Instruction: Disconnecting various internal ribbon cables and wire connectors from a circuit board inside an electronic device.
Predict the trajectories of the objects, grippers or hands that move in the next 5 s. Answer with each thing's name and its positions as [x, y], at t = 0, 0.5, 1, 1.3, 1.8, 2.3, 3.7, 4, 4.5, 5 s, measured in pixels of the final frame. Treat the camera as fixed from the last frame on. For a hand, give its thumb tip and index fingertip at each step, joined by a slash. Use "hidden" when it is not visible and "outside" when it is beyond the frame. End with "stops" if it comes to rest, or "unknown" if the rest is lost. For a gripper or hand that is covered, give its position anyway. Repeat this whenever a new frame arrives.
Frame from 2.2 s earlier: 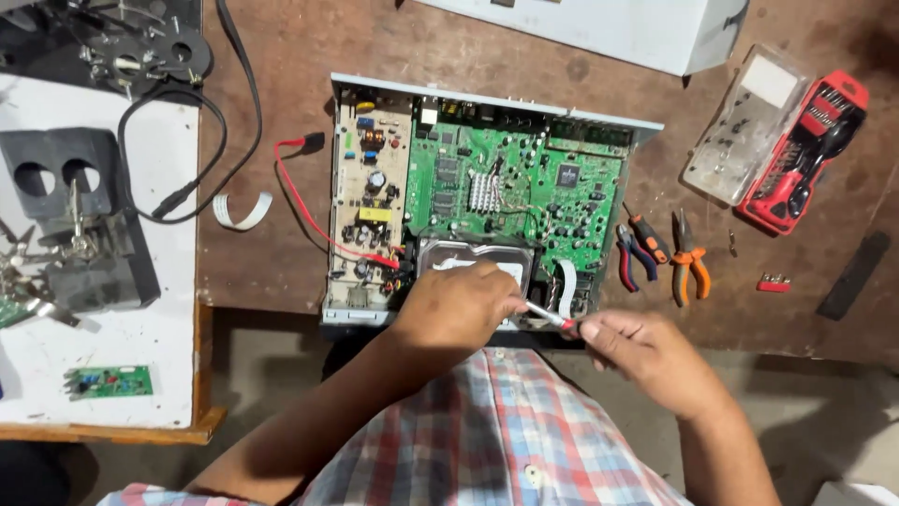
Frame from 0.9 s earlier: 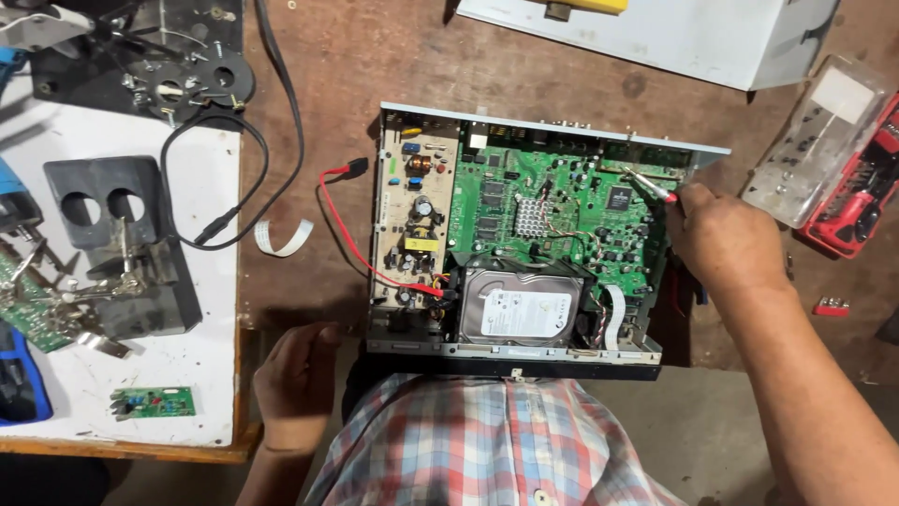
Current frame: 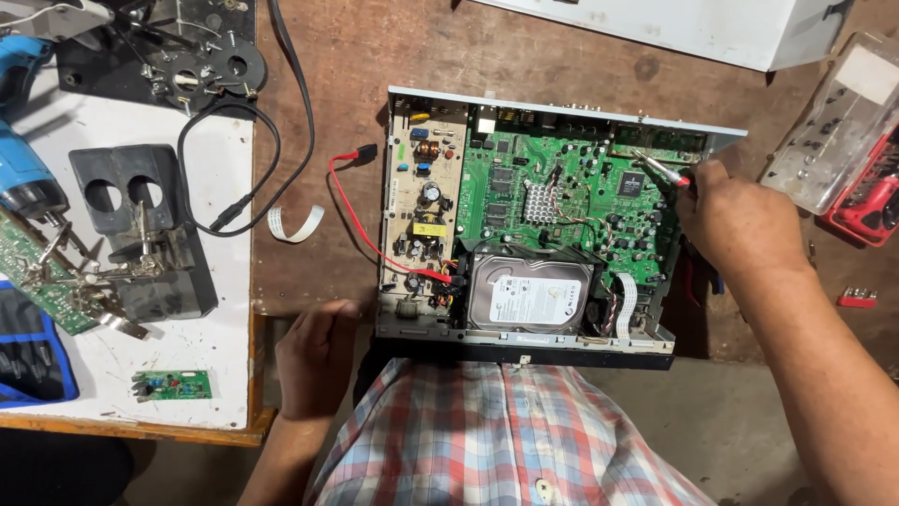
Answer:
red and black precision screwdriver: [683, 183] [689, 189] [606, 183] [597, 176] [590, 177] hidden [579, 166] [581, 164] [584, 160] [576, 144]
left hand: [348, 312]/[350, 309] [340, 293]/[344, 295] [346, 251]/[343, 255] [342, 252]/[339, 254] [344, 252]/[341, 254] [347, 250]/[342, 257] [350, 237]/[339, 252] stops
right hand: [688, 198]/[711, 185] [683, 204]/[718, 208] [614, 197]/[623, 186] [611, 188]/[615, 181] [600, 175]/[619, 189] [620, 160]/[608, 174] [619, 160]/[613, 151] [633, 162]/[639, 169] [611, 151]/[614, 130] [579, 164]/[607, 150]

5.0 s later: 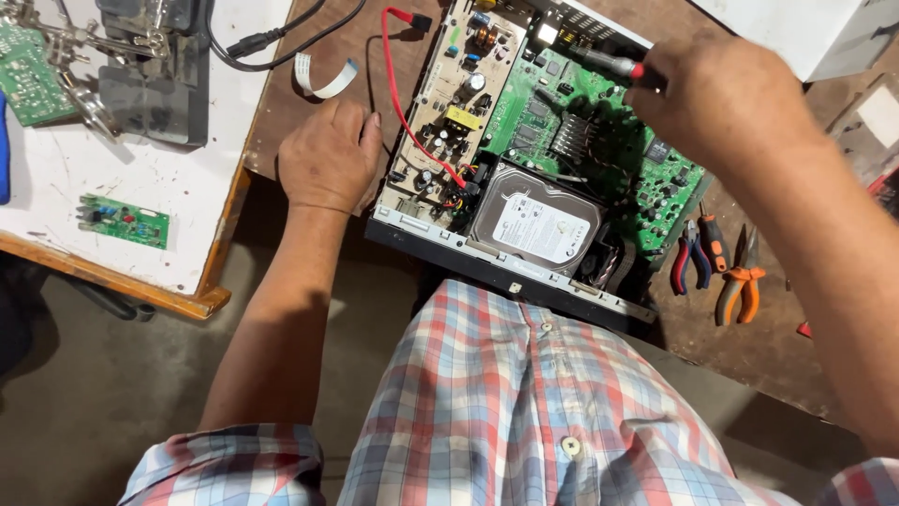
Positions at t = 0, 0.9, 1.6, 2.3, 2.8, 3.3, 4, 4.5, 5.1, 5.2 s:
red and black precision screwdriver: [636, 70] [604, 94] [613, 88] [614, 170] [682, 213] [757, 198] [762, 184] [610, 111] [573, 75] [572, 76]
right hand: [635, 89]/[662, 87] [615, 104]/[613, 81] [607, 109]/[609, 114] [617, 184]/[614, 169] [665, 225]/[668, 231] [745, 208]/[747, 217] [751, 196]/[762, 190] [628, 135]/[629, 112] [589, 83]/[601, 79] [588, 84]/[604, 84]

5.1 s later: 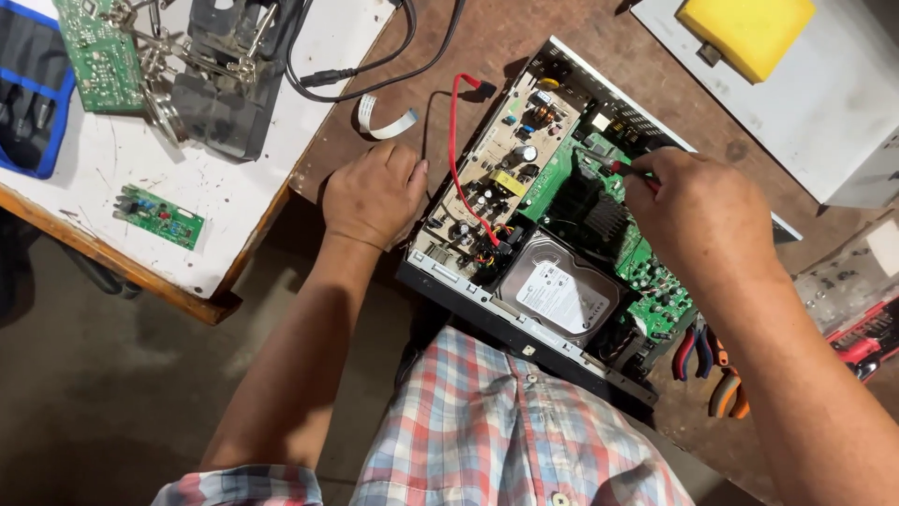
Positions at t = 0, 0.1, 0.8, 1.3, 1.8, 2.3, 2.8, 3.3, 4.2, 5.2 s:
red and black precision screwdriver: [618, 167] [616, 167] [604, 155] [601, 153] [598, 151] [597, 164] [600, 161] [597, 156] [593, 148] [586, 146]
right hand: [633, 179]/[642, 175] [631, 179]/[644, 181] [608, 154]/[652, 156] [596, 148]/[646, 172] [636, 151]/[637, 149] [605, 156]/[628, 186] [601, 158]/[613, 161] [631, 169]/[629, 172] [644, 180]/[632, 172] [604, 154]/[611, 143]

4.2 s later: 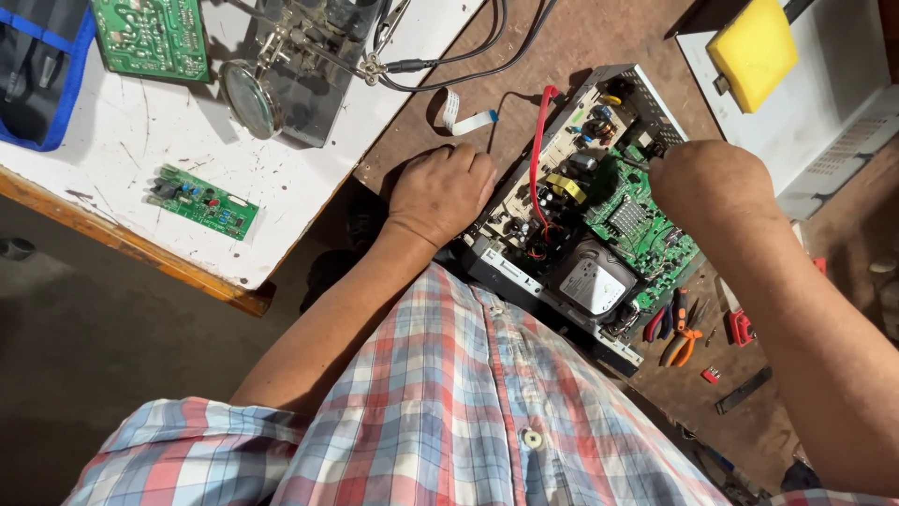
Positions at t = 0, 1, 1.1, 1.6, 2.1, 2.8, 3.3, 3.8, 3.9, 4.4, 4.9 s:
red and black precision screwdriver: [648, 166] [650, 166] [643, 164] [650, 172] [656, 179] [642, 190] [603, 140] [676, 188] [688, 232] [772, 307] [673, 327]
left hand: [495, 166]/[476, 175] [493, 165]/[474, 175] [493, 165]/[474, 175] [493, 165]/[473, 175] [494, 163]/[474, 173] [495, 164]/[471, 174] [496, 160]/[469, 171] [479, 160]/[462, 170] [474, 162]/[452, 168] [465, 152]/[444, 167] [465, 154]/[448, 165]
right hand: [695, 202]/[677, 190] [669, 178]/[668, 166] [653, 149]/[685, 175] [687, 185]/[678, 199] [665, 196]/[670, 189] [618, 191]/[624, 176] [589, 146]/[603, 135] [660, 186]/[667, 195] [666, 226]/[682, 245] [760, 301]/[758, 310] [661, 325]/[676, 312]

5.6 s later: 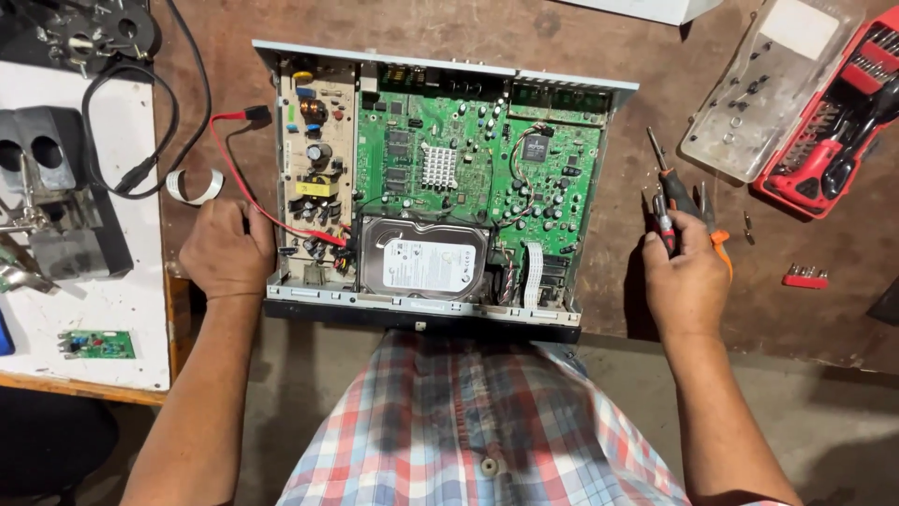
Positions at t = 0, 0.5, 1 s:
red and black precision screwdriver: [667, 233] [628, 221] [615, 209]
right hand: [651, 235]/[666, 216] [626, 246]/[643, 216] [617, 224]/[633, 196]

